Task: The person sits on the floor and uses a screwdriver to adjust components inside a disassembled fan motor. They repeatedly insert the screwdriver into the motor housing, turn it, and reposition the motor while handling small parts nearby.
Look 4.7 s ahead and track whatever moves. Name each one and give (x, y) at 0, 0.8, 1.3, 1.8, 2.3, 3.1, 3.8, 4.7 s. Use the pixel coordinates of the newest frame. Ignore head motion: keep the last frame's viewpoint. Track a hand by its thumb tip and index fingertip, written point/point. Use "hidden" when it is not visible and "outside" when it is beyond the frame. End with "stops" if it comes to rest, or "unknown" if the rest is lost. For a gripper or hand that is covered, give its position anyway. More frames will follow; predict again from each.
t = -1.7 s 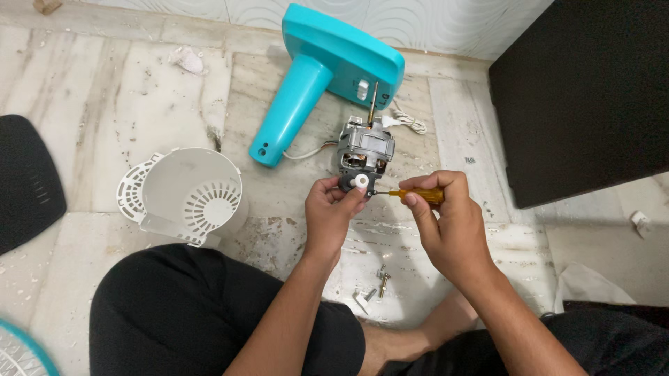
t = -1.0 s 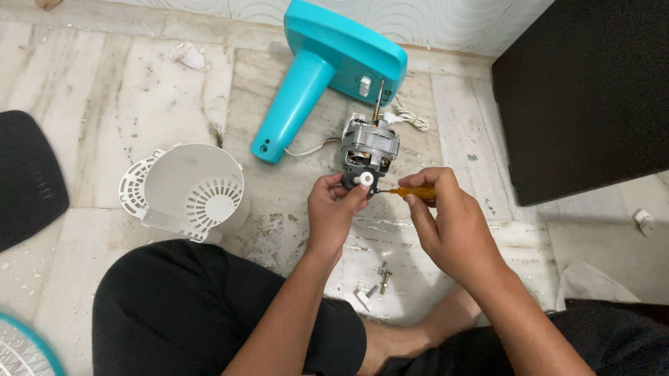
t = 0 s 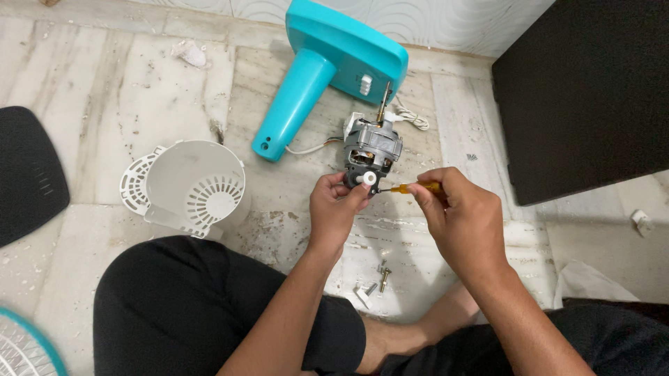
yellow-handled screwdriver: (412, 189) (418, 187) (417, 191) (397, 229) (399, 228) (403, 196) (409, 192) (405, 190)
right hand: (410, 188)/(425, 181) (406, 191)/(421, 171) (419, 189)/(421, 175) (384, 199)/(390, 189) (388, 195)/(390, 190) (370, 175)/(370, 172) (367, 173)/(363, 166) (372, 175)/(368, 172)

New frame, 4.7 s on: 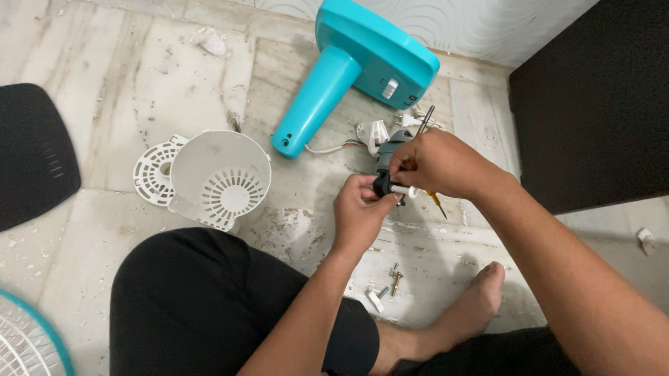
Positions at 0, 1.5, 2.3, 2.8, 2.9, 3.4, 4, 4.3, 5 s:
grey metal fan motor: (391, 155) (407, 156) (406, 153) (402, 151) (400, 150) (399, 148) (398, 147) (399, 148) (407, 163)
yellow-handled screwdriver: (434, 197) (429, 235) (427, 233) (422, 226) (422, 227) (422, 229) (442, 224) (438, 225) (492, 234)
left hand: (397, 195)/(380, 181) (393, 192)/(384, 174) (392, 187)/(384, 173) (390, 187)/(379, 172) (387, 186)/(379, 172) (386, 184)/(379, 170) (386, 183)/(379, 170) (387, 184)/(379, 170) (395, 197)/(378, 175)
right hand: (401, 180)/(396, 176) (409, 203)/(408, 204) (410, 197)/(406, 202) (409, 196)/(407, 197) (406, 192)/(404, 193) (407, 198)/(406, 189) (439, 184)/(437, 176) (432, 186)/(431, 181) (490, 204)/(489, 205)

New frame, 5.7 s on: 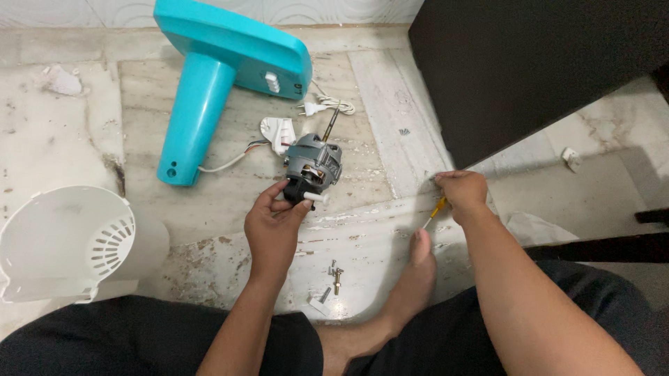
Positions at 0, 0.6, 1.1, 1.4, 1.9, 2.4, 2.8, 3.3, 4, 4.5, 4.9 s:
grey metal fan motor: (313, 165) (303, 159) (302, 156) (298, 152) (288, 154) (293, 158) (292, 157) (289, 159) (298, 166) stops
yellow-handled screwdriver: (438, 207) (434, 207) (428, 210) (425, 211) (382, 240) (321, 282) (347, 274) (331, 213) (331, 217) (336, 217) hidden
left hand: (306, 203)/(287, 182) (296, 198)/(279, 178) (295, 196)/(278, 177) (290, 194)/(275, 174) (283, 198)/(270, 180) (289, 198)/(273, 182) (286, 197)/(274, 180) (284, 207)/(273, 189) (306, 214)/(287, 193) (312, 211)/(290, 191) (312, 212)/(291, 192)
right hand: (437, 179)/(437, 179) (435, 176)/(436, 175) (428, 177)/(432, 180) (416, 168)/(421, 170) (318, 234)/(317, 233) (286, 257)/(279, 257) (300, 237)/(303, 246) (317, 173)/(307, 177) (307, 197)/(302, 195) (312, 198)/(307, 197) (311, 198)/(311, 186)

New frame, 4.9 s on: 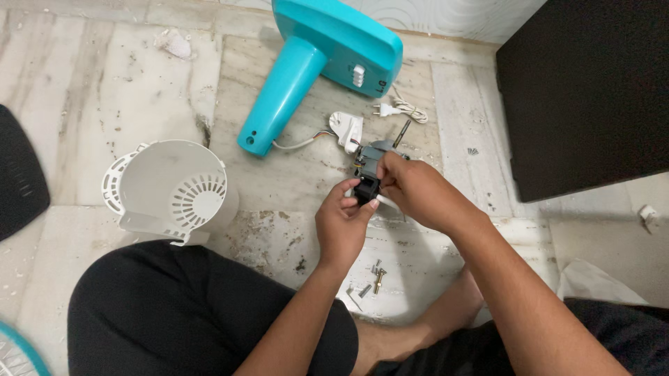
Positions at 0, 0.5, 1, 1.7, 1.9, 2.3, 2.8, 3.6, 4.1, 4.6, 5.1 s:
grey metal fan motor: (372, 163) (370, 165) (374, 163) (381, 163) (382, 167) (383, 167) (385, 166) (388, 171) (388, 171) (388, 167) (386, 166)
yellow-handled screwdriver: hidden hidden hidden hidden hidden (439, 234) (427, 238) (449, 230) (415, 248) (421, 241) (407, 271)
left hand: (375, 204)/(358, 181) (377, 205)/(360, 183) (376, 206)/(360, 184) (378, 204)/(363, 182) (380, 207)/(365, 185) (383, 208)/(367, 187) (382, 210)/(369, 185) (386, 210)/(371, 186) (366, 198)/(369, 186) (373, 203)/(373, 182) (369, 199)/(366, 182)
right hand: (382, 190)/(384, 178) (383, 186)/(383, 169) (391, 185)/(387, 179) (386, 191)/(388, 184) (395, 192)/(395, 188) (395, 198)/(396, 190) (393, 197)/(400, 194) (418, 200)/(422, 201) (388, 223)/(384, 220) (390, 212)/(396, 216) (372, 243)/(386, 239)

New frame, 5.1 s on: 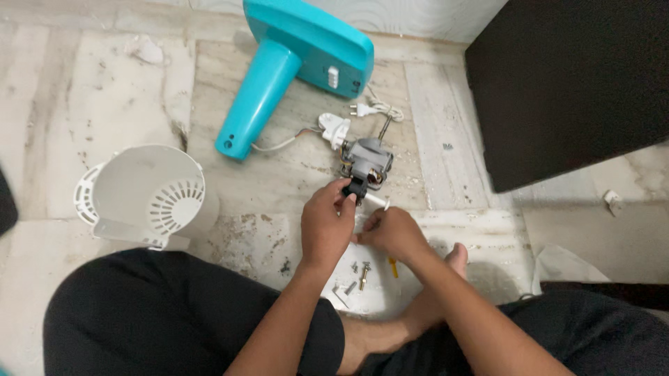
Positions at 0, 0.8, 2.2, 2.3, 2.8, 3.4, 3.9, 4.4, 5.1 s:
yellow-handled screwdriver: (393, 266) (390, 274) (428, 242) (426, 242) (424, 247) (425, 256) (406, 246) (400, 241) (455, 258)
left hand: (351, 197)/(347, 180) (347, 193)/(346, 182) (381, 209)/(381, 201) (380, 212)/(382, 204) (383, 211)/(381, 207) (376, 221)/(377, 212) (370, 209)/(369, 207) (365, 200)/(368, 198) (367, 271)/(358, 261)
right hand: (357, 241)/(371, 236) (363, 241)/(369, 239) (388, 209)/(387, 215) (387, 211)/(389, 216) (378, 214)/(382, 220) (382, 218)/(383, 227) (373, 202)/(375, 214) (371, 205)/(371, 209) (415, 235)/(415, 230)

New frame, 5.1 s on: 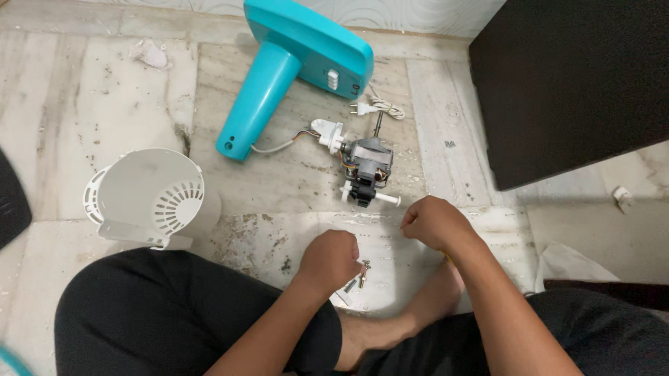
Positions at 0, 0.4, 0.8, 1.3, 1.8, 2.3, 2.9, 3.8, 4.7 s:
yellow-handled screwdriver: (447, 257) (453, 250) (457, 244) (473, 219) (422, 268) (391, 202) (438, 233) (419, 232) (420, 218)
left hand: (359, 270)/(351, 261) (348, 258)/(351, 258) (351, 243)/(352, 246) (365, 214)/(365, 216) (368, 206)/(377, 207) (359, 199)/(363, 200) (363, 199)/(359, 175) (370, 205)/(367, 174) (358, 190)/(344, 154)
right hand: (408, 234)/(408, 229) (424, 229)/(420, 225) (433, 210)/(437, 210) (455, 174)/(456, 176) (371, 214)/(371, 201) (368, 200)/(364, 190) (415, 170)/(415, 165) (401, 181)/(399, 188) (395, 162)/(397, 162)

